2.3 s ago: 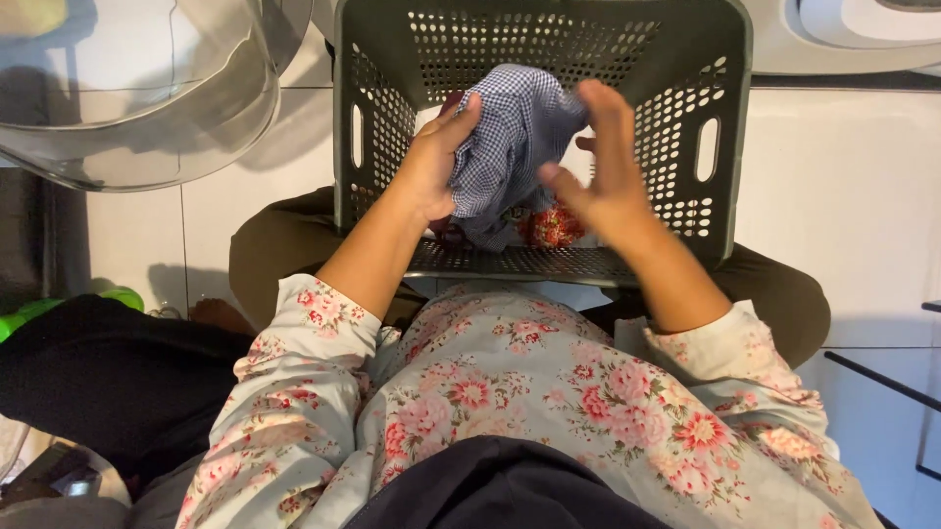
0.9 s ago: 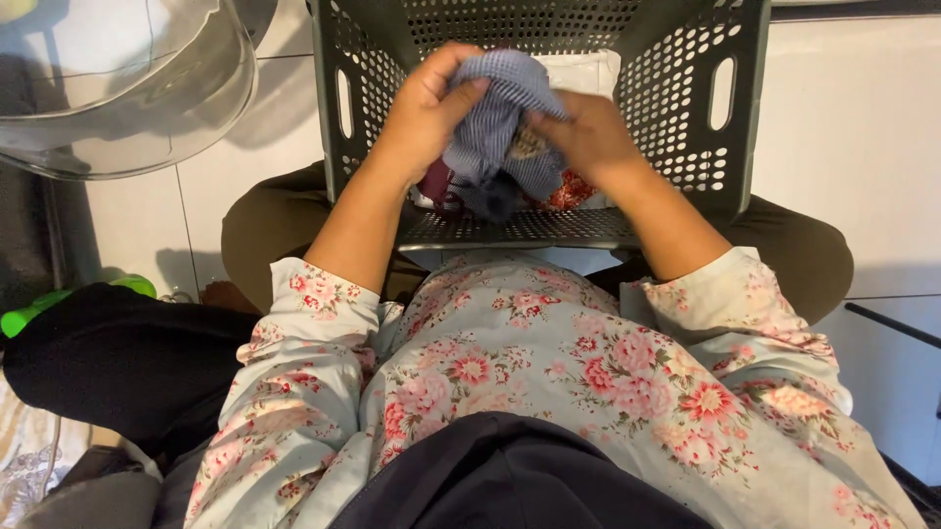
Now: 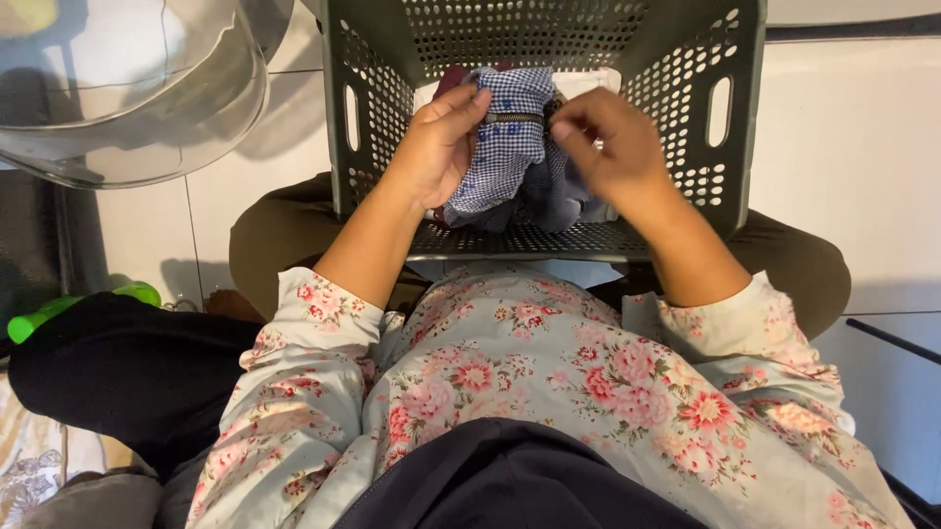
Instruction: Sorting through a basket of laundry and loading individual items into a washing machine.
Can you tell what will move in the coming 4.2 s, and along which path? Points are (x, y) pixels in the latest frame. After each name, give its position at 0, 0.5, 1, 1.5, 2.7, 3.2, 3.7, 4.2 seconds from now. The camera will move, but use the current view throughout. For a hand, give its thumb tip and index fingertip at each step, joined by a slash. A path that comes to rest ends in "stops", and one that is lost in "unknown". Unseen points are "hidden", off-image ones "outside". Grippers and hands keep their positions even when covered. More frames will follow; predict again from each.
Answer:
blue checkered garment with gold patterned trim: (512, 150) (523, 136) (538, 151) (532, 169) (519, 161) (517, 154) (534, 178) (543, 172)
left hand: (481, 102)/(491, 85) (515, 155)/(531, 107) (517, 144)/(526, 112) (528, 174)/(538, 148) (488, 107)/(493, 108) (475, 100)/(503, 124) (504, 138)/(513, 113) (511, 140)/(515, 108)
right hand: (560, 133)/(558, 125) (527, 152)/(551, 98) (575, 124)/(574, 112) (570, 126)/(562, 115) (588, 121)/(565, 107) (630, 144)/(594, 124) (591, 120)/(582, 116) (591, 125)/(588, 119)

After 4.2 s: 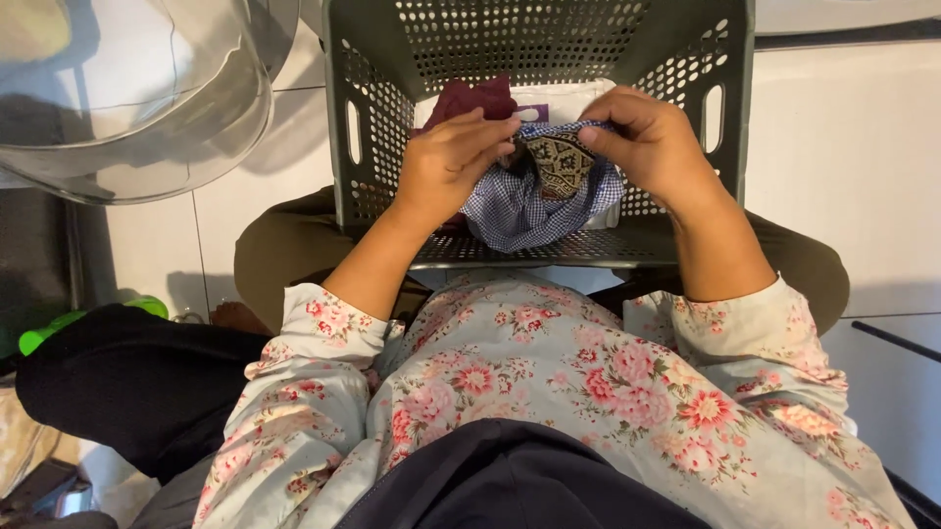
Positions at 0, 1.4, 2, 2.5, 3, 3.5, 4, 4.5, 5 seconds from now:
blue checkered garment with gold patterned trim: (541, 182) (528, 181) (526, 190) (532, 192) (514, 187) (525, 188) (530, 188) stops
left hand: (509, 152)/(513, 121) (517, 168)/(523, 144) (526, 169)/(531, 136) (523, 169)/(519, 156) (523, 162)/(514, 142) (528, 182)/(522, 138) (525, 170)/(530, 146) (519, 153)/(524, 152) (517, 165)/(523, 161)
right hand: (587, 136)/(584, 132) (554, 145)/(549, 114) (551, 169)/(558, 159) (557, 158)/(565, 155) (522, 185)/(514, 179) (533, 170)/(544, 158) (545, 167)/(544, 165) (555, 165)/(552, 155) (545, 168)/(547, 169)

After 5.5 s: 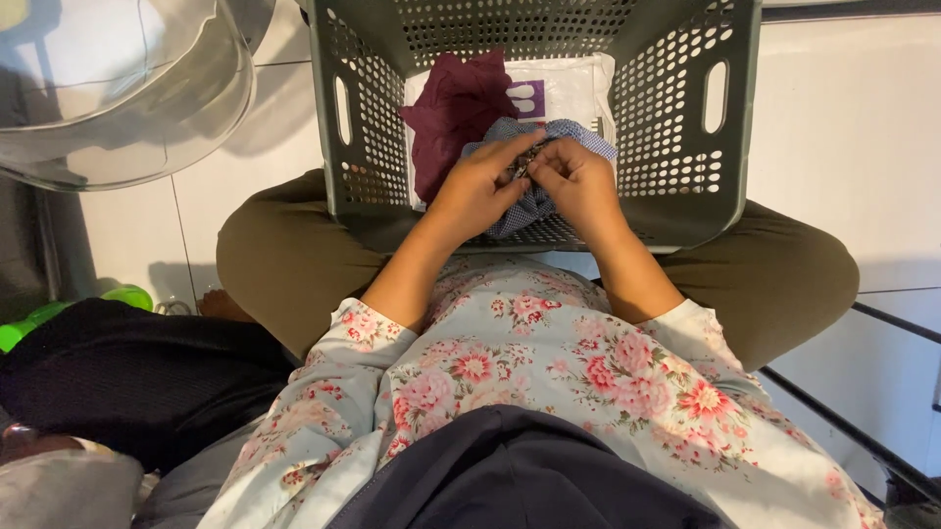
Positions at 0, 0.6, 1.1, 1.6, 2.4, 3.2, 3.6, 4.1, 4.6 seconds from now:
blue checkered garment with gold patterned trim: (532, 176) (529, 173) (526, 170) (526, 166) (522, 171) (489, 156) (504, 180) (524, 172) (520, 171)
left hand: (527, 179)/(537, 129) (524, 189)/(535, 144) (521, 176)/(532, 141) (519, 184)/(535, 146) (512, 174)/(524, 143) (428, 136)/(425, 87) (478, 173)/(499, 134) (451, 148)/(461, 98) (550, 206)/(545, 152)
right hand: (536, 167)/(537, 166) (528, 167)/(531, 165) (531, 168)/(532, 170) (520, 172)/(525, 171) (523, 175)/(527, 175) (550, 177)/(553, 184) (539, 156)/(535, 134) (648, 104)/(641, 114) (540, 173)/(549, 176)

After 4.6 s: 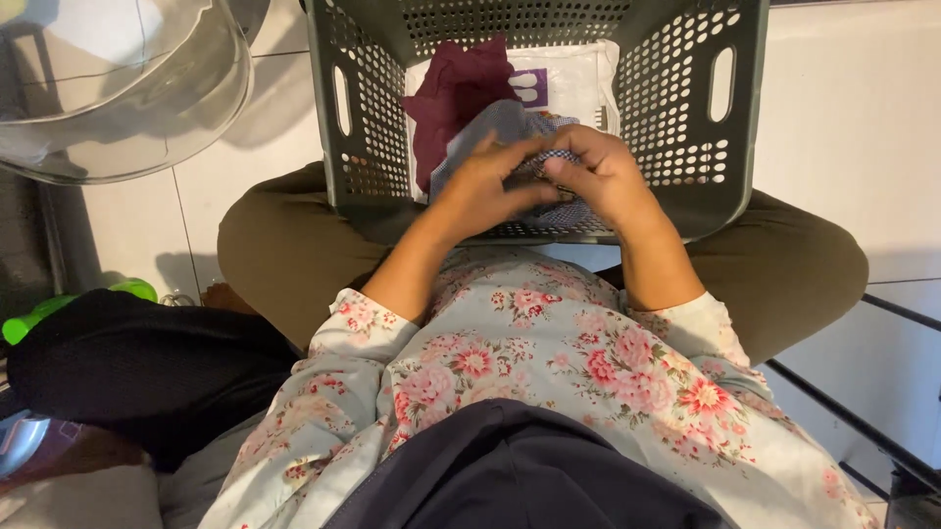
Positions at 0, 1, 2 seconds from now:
blue checkered garment with gold patterned trim: (522, 165) (531, 166) (542, 159)
left hand: (553, 200)/(547, 145) (525, 150)/(515, 132) (515, 138)/(508, 125)
right hand: (543, 166)/(552, 169) (575, 127)/(569, 130) (599, 123)/(592, 122)

